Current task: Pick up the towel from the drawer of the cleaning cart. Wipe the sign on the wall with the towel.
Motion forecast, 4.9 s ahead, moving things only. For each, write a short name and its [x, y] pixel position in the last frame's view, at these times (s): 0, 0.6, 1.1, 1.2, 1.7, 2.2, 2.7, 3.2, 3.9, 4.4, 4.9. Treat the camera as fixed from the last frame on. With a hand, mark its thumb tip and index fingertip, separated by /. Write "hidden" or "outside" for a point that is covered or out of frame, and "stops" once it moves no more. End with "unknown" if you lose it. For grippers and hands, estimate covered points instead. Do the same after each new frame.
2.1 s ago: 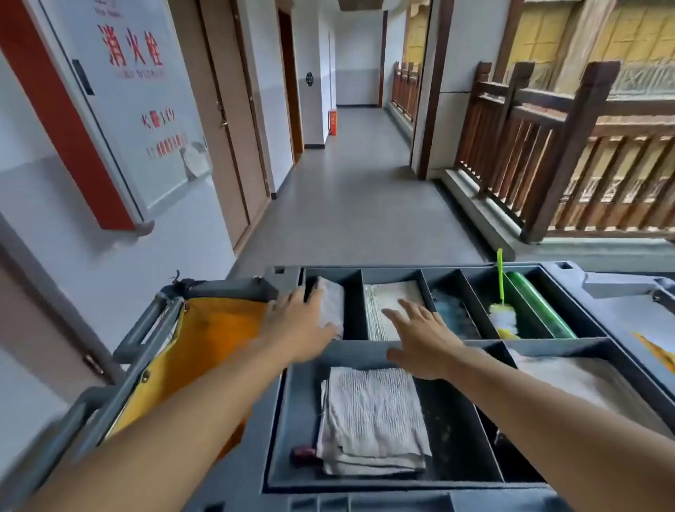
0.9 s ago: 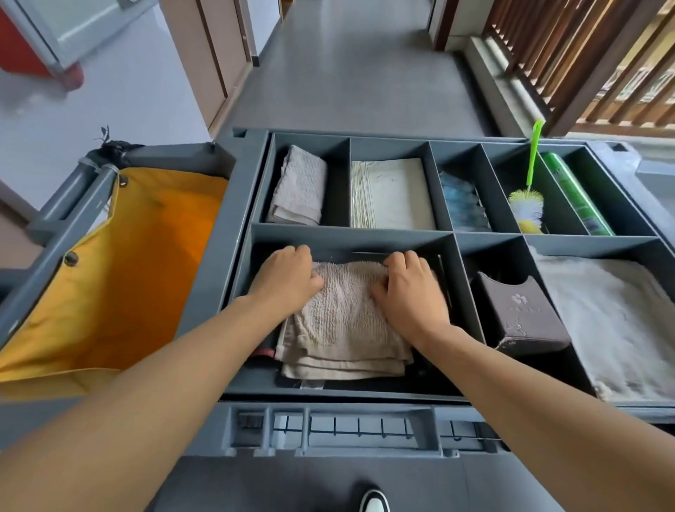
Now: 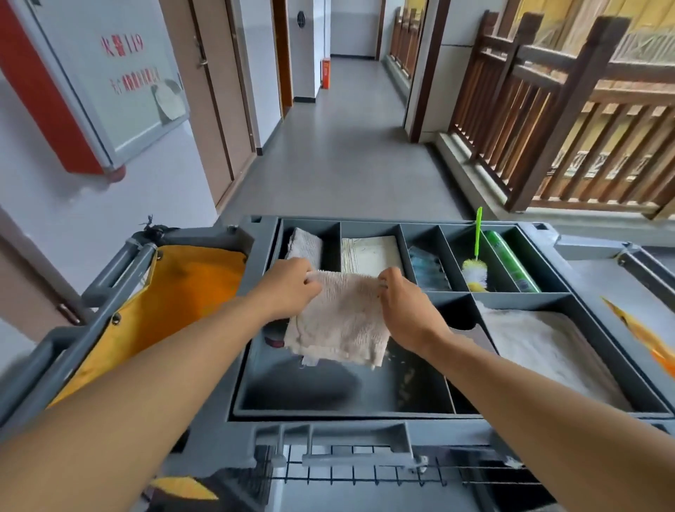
beige towel with a red loop: [340, 317] [318, 179] outside hidden hidden hidden hidden hidden hidden hidden hidden
left hand: [312, 283]/[302, 287] [269, 133]/[254, 151] outside outside unknown
right hand: [391, 289]/[381, 285] [403, 160]/[376, 133] outside outside unknown

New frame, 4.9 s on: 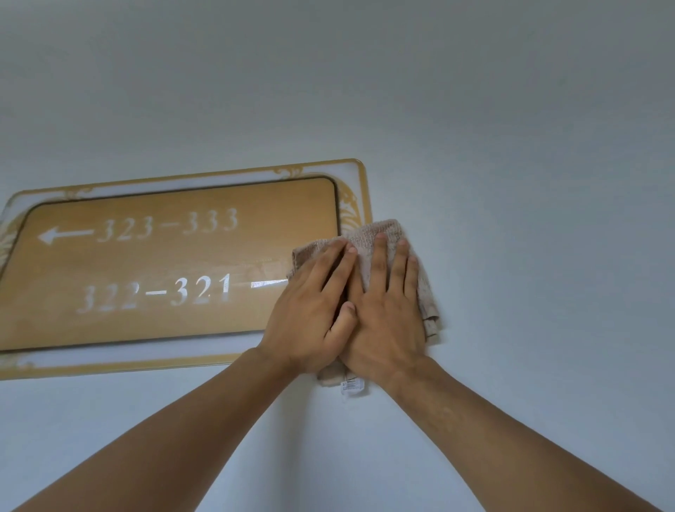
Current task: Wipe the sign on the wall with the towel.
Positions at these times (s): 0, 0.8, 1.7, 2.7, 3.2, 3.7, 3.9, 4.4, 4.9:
beige towel with a red loop: [367, 296] [356, 242] [343, 187] [243, 203] [146, 208] [65, 215] [43, 216] [34, 219] [25, 235]
left hand: [352, 299]/[351, 249] [249, 238]/[250, 204] [239, 232]/[237, 210] [170, 253]/[173, 244] [67, 251]/[75, 238] outside outside outside outside
right hand: [331, 304]/[354, 244] [319, 236]/[346, 190] [312, 173]/[334, 153] [200, 196]/[227, 164] [96, 202]/[130, 172] [10, 211]/[46, 179] outside/[23, 181] outside/[8, 185] outside

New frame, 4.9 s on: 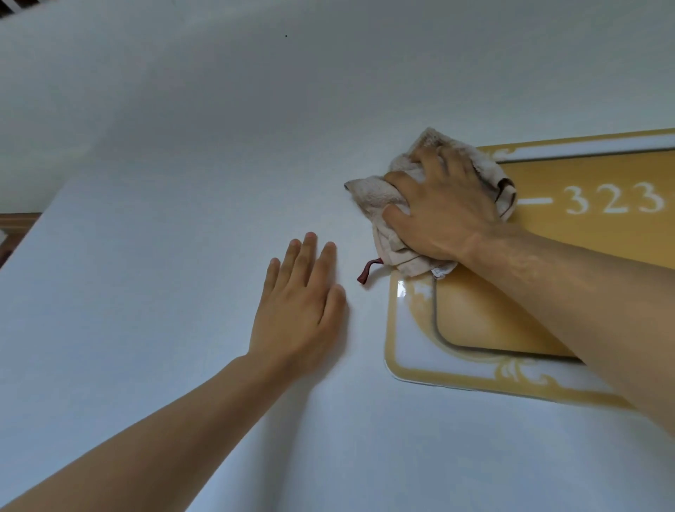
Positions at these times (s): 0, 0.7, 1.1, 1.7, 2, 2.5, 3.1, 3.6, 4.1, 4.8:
beige towel with a red loop: [435, 204] [435, 279] [434, 338] [451, 371] [499, 392] outside outside outside outside outside
left hand: [333, 285]/[328, 239] [346, 339]/[340, 286] [323, 360]/[318, 308] [345, 388]/[324, 320] [399, 390]/[380, 317] [581, 416]/[550, 340] outside outside outside outside
right hand: [391, 202]/[390, 174] [390, 285]/[386, 246] [387, 349]/[380, 296] [432, 395]/[410, 360] [492, 395]/[468, 377] outside/[637, 383] outside outside outside outside

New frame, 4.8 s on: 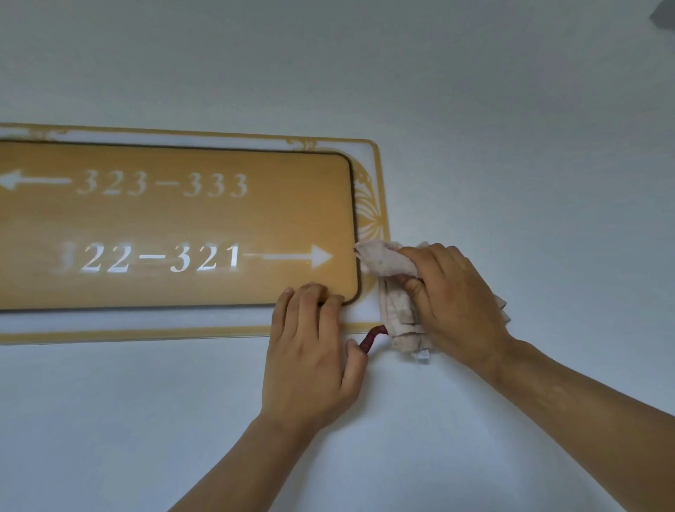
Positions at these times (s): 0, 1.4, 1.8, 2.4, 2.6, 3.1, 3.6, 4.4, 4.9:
beige towel with a red loop: [427, 296] [356, 189] [355, 188] [356, 188] [353, 189] [353, 187] [337, 184] [308, 183] [295, 183]
left hand: [346, 340]/[334, 306] [335, 344]/[340, 347] [303, 250]/[297, 218] [253, 236]/[232, 201] [255, 238]/[232, 202] [256, 239]/[232, 209] [252, 237]/[234, 206] [249, 236]/[223, 195] [224, 247]/[212, 202]
right hand: [404, 270]/[401, 251] [311, 185]/[329, 138] [323, 172]/[329, 135] [321, 173]/[329, 134] [319, 173]/[330, 135] [314, 175]/[325, 137] [296, 171]/[311, 133] [266, 171]/[282, 131] [251, 171]/[267, 132]

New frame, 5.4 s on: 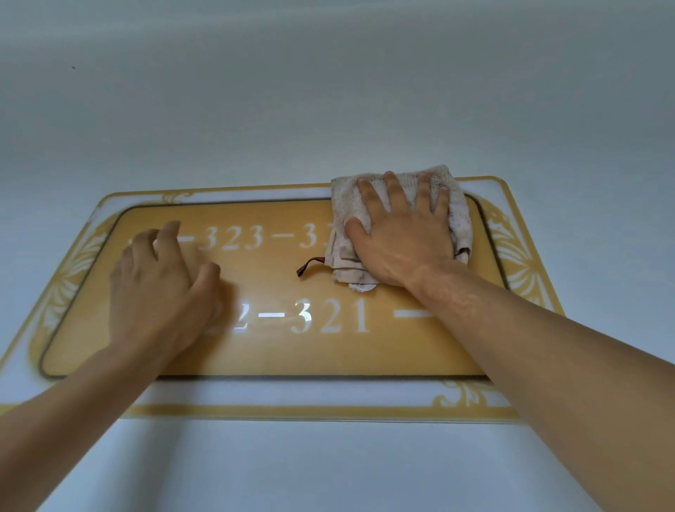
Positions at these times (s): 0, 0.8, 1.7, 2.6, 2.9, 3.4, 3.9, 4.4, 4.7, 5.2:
beige towel with a red loop: [398, 226] [355, 223] [315, 223] [237, 229] [234, 230] [212, 228] [193, 232] [178, 228] [178, 226] [164, 225]
left hand: [205, 266]/[175, 226] [112, 289]/[87, 284] [104, 291]/[84, 286] [102, 293]/[81, 286] [102, 295]/[84, 290] [99, 299]/[91, 285] [72, 284]/[67, 261] [69, 314]/[56, 266] [76, 312]/[71, 272] [74, 306]/[65, 269]
right hand: [352, 216]/[367, 175] [306, 213]/[323, 174] [265, 215]/[286, 176] [186, 222]/[210, 182] [186, 223]/[210, 184] [159, 221]/[188, 184] [140, 223]/[169, 185] [121, 221]/[153, 181] [120, 221]/[154, 182] [106, 219]/[140, 181]

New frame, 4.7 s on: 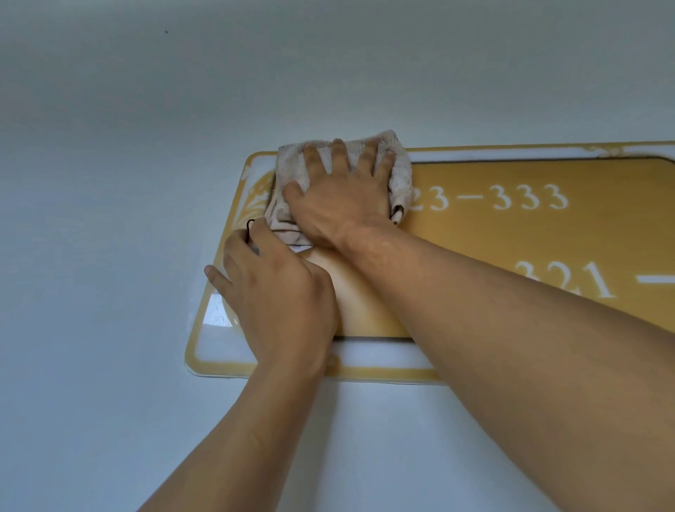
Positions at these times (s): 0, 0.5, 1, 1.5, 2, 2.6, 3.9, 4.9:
beige towel with a red loop: [340, 189] [324, 188] [310, 188] [309, 189] [312, 186] [291, 227] [270, 294] [295, 297]
left hand: [277, 270]/[259, 229] [277, 263]/[258, 225] [271, 267]/[256, 229] [169, 317]/[190, 250] [160, 293]/[184, 256] [156, 293]/[185, 258] [163, 328]/[178, 272] [150, 301]/[176, 270]
right hand: [292, 179]/[314, 142] [276, 176]/[299, 140] [259, 177]/[283, 142] [259, 176]/[283, 140] [260, 177]/[283, 140] [234, 217]/[263, 175] [215, 280]/[243, 224] [245, 290]/[259, 231]

